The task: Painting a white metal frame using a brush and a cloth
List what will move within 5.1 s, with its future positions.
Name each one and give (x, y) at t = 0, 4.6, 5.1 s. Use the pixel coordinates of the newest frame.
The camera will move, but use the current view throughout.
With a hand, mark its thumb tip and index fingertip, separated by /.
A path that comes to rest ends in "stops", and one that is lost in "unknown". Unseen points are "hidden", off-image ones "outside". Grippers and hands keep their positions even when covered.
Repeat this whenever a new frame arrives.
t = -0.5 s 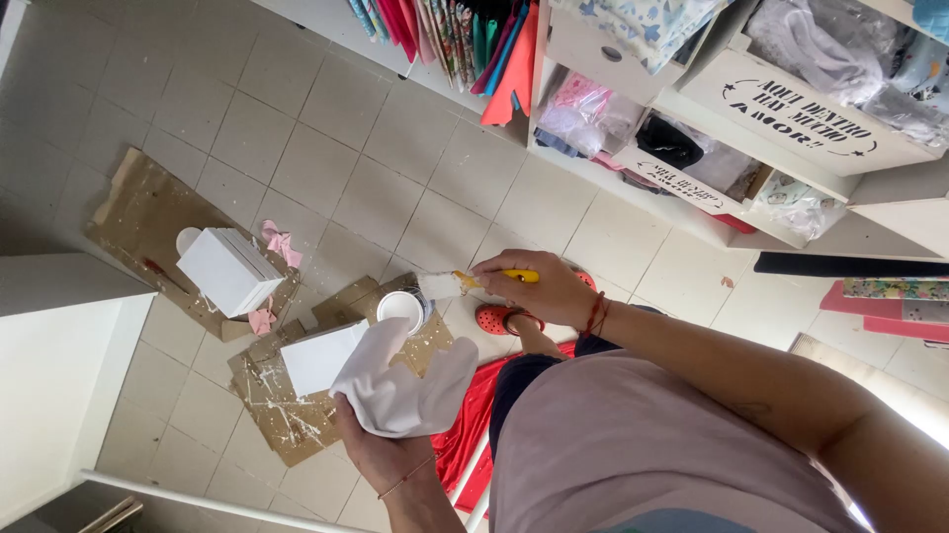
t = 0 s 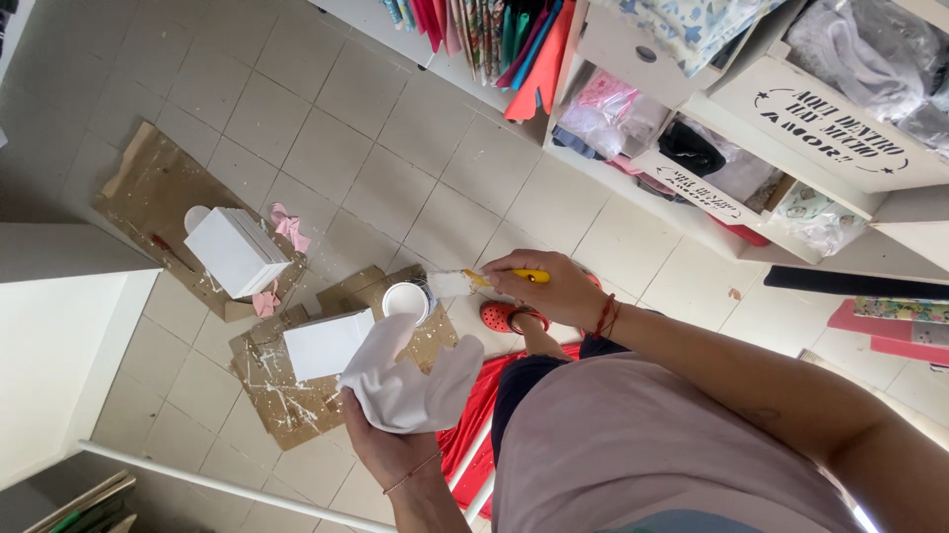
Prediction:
yellow-handled paintbrush: (483, 278) (259, 273) (217, 296)
white cloth: (409, 385) (225, 458) (155, 506)
left hand: (344, 387)/(364, 359) (202, 494)/(205, 464) (174, 465)/outside
right hand: (498, 276)/(485, 277) (241, 266)/(267, 261) (196, 283)/(220, 285)

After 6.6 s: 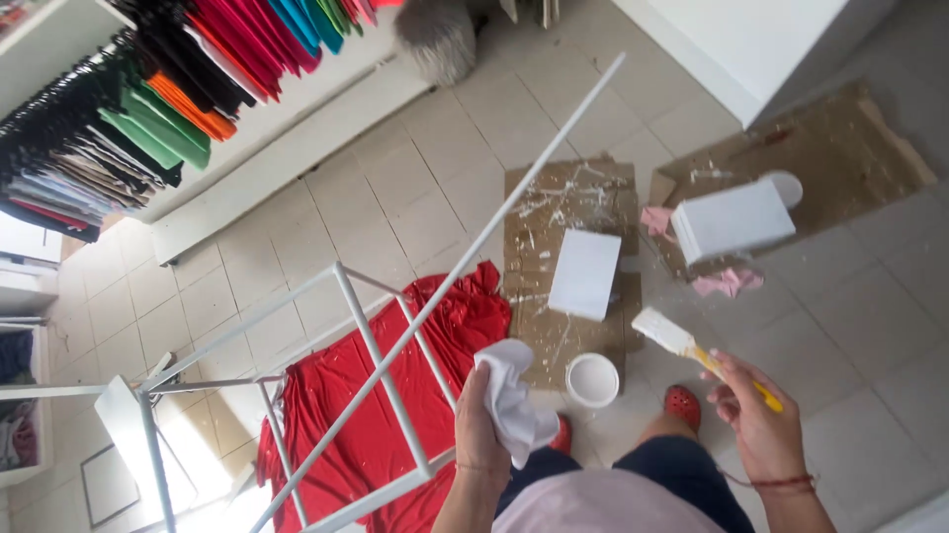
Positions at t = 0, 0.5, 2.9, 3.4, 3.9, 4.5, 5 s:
yellow-handled paintbrush: (703, 357) (784, 261) (614, 370) (616, 369) (614, 371) (649, 357) (703, 290)
white cloth: (513, 400) (613, 360) hidden hidden (564, 449) (613, 460) (639, 410)
left hand: (482, 366)/(498, 360) (553, 348)/(571, 338) unknown
right hand: (720, 364)/(711, 354) (806, 261)/(792, 260) (616, 372)/(615, 371) (617, 374)/(617, 369) (626, 354)/(627, 366) (668, 347)/(660, 349) (735, 285)/(720, 284)

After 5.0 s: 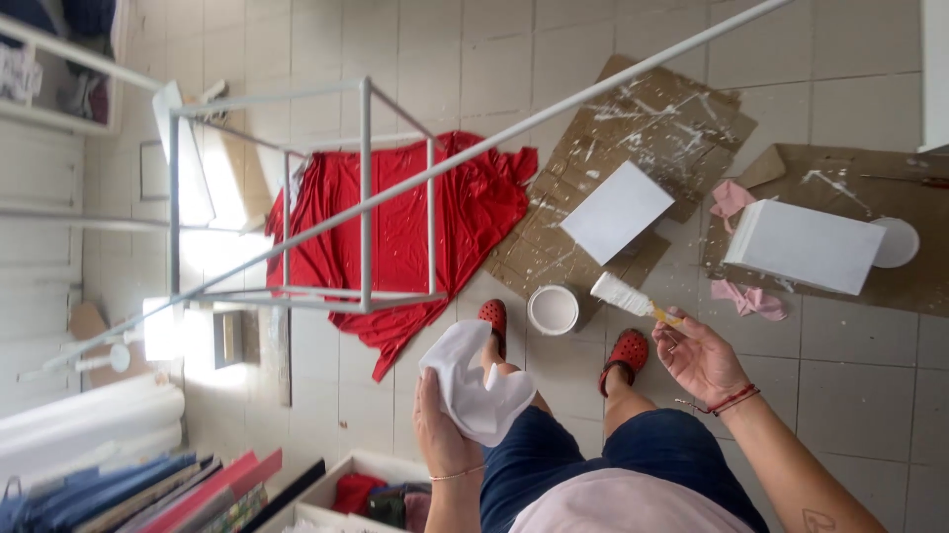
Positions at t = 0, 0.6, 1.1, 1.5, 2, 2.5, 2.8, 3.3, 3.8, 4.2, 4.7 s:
yellow-handled paintbrush: (652, 309) (791, 121) outside outside outside outside outside outside outside (651, 8) outside
white cloth: (474, 385) (466, 128) outside (548, 17) (570, 48) (569, 59) (553, 48) (551, 44) (541, 54) (544, 49) (554, 52)
left hand: (427, 370)/(443, 354) (458, 100)/(470, 113) outside (550, 15)/(539, 2) (573, 49)/(566, 42) (590, 63)/(567, 57) (566, 55)/(555, 48) (561, 51)/(553, 44) (549, 60)/(541, 58) (552, 55)/(544, 53) (560, 57)/(554, 55)
right hand: (683, 323)/(673, 313) (808, 146)/(803, 130) outside outside outside outside outside outside/(750, 0) outside (644, 2)/(644, 19) outside

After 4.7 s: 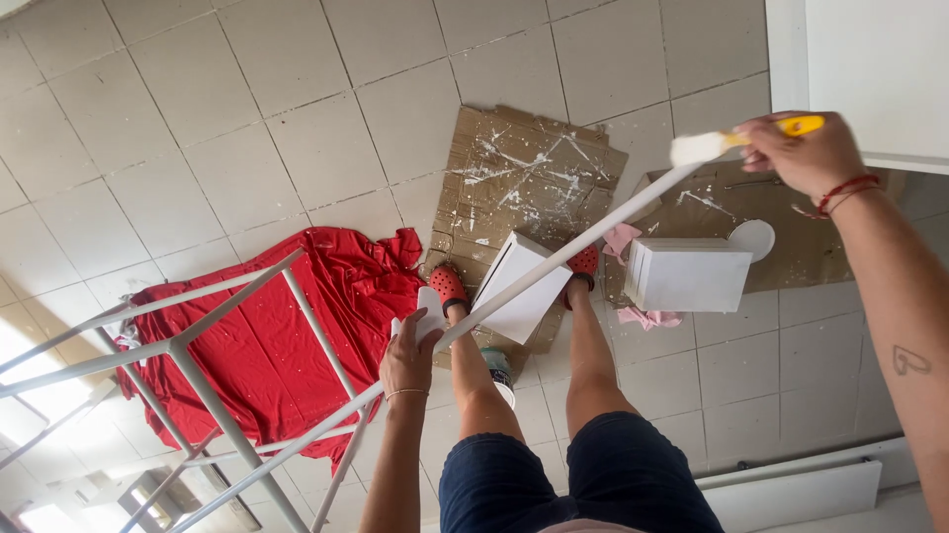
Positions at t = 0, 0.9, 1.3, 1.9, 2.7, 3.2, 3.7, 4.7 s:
yellow-handled paintbrush: (741, 138) (786, 158) (776, 172) (717, 157) (706, 203) (515, 322) (620, 264) (664, 280)
white cloth: (426, 315) (438, 313) (444, 314) (396, 315) (454, 434) (456, 421) (401, 387) (402, 371)
left hand: (437, 331)/(426, 312) (448, 331)/(436, 312) (453, 332)/(442, 312) (404, 333)/(392, 316) (453, 430)/(444, 438) (471, 432)/(464, 431) (454, 382)/(431, 357) (440, 355)/(418, 312)
right hand: (747, 131)/(742, 133) (785, 157)/(783, 154) (781, 180)/(777, 168) (712, 162)/(715, 159) (704, 233)/(706, 225) (510, 329)/(509, 321) (623, 255)/(623, 255) (668, 276)/(668, 274)

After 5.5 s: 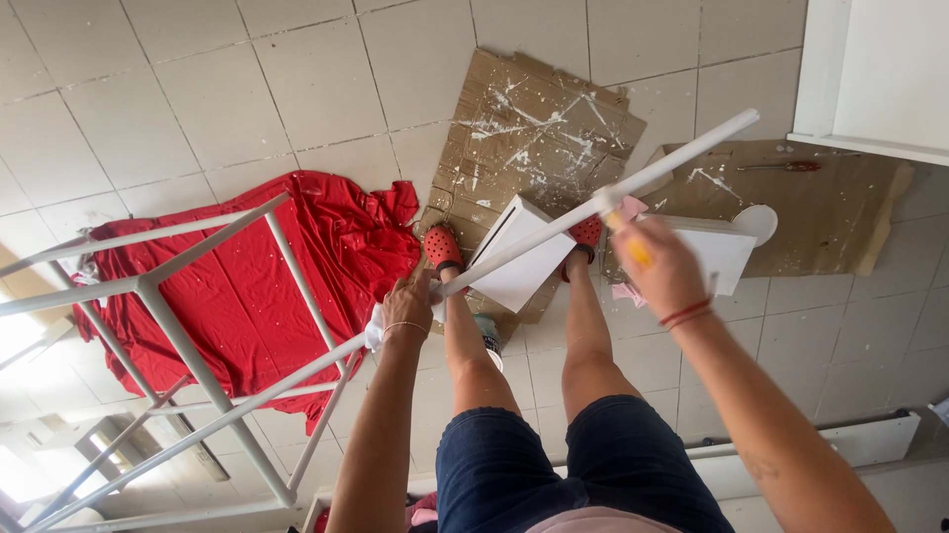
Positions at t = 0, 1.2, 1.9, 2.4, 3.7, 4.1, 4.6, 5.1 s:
yellow-handled paintbrush: (623, 230) (752, 100) (681, 160) (491, 299) (826, 117) (823, 107) (811, 132) (739, 177)
white cloth: (391, 318) (391, 313) (397, 312) (397, 317) (422, 307) (427, 306) stops
right hand: (621, 238)/(624, 227) (758, 98)/(752, 98) (682, 158)/(690, 153) (487, 307)/(484, 297) (829, 111)/(827, 111) (818, 128)/(822, 103) (811, 140)/(812, 128) (739, 184)/(733, 174)

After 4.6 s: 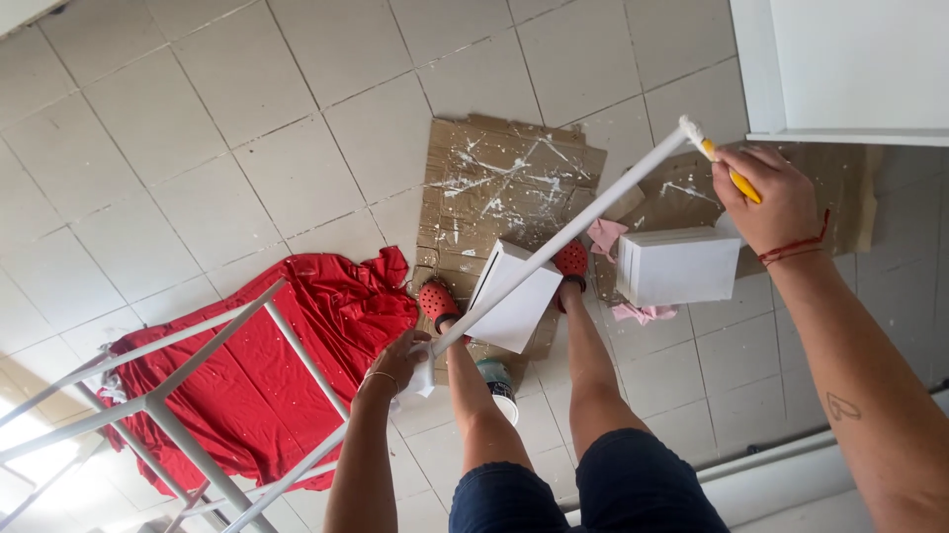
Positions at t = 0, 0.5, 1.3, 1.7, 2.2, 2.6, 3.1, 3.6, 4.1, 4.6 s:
yellow-handled paintbrush: (718, 158) (668, 207) (723, 149) (720, 157) (768, 123) (584, 298) (713, 147) (580, 263) (535, 308) (756, 107)
white cloth: (421, 372) (420, 373) (421, 372) (421, 371) (417, 373) (406, 385) (395, 381) (391, 381) (390, 379) (407, 375)
right hand: (720, 165)/(718, 155) (669, 214)/(662, 206) (722, 149)/(722, 143) (726, 166)/(721, 152) (771, 130)/(765, 124) (588, 312)/(577, 298) (712, 158)/(714, 144) (580, 274)/(578, 256) (542, 321)/(528, 314) (760, 107)/(751, 104)

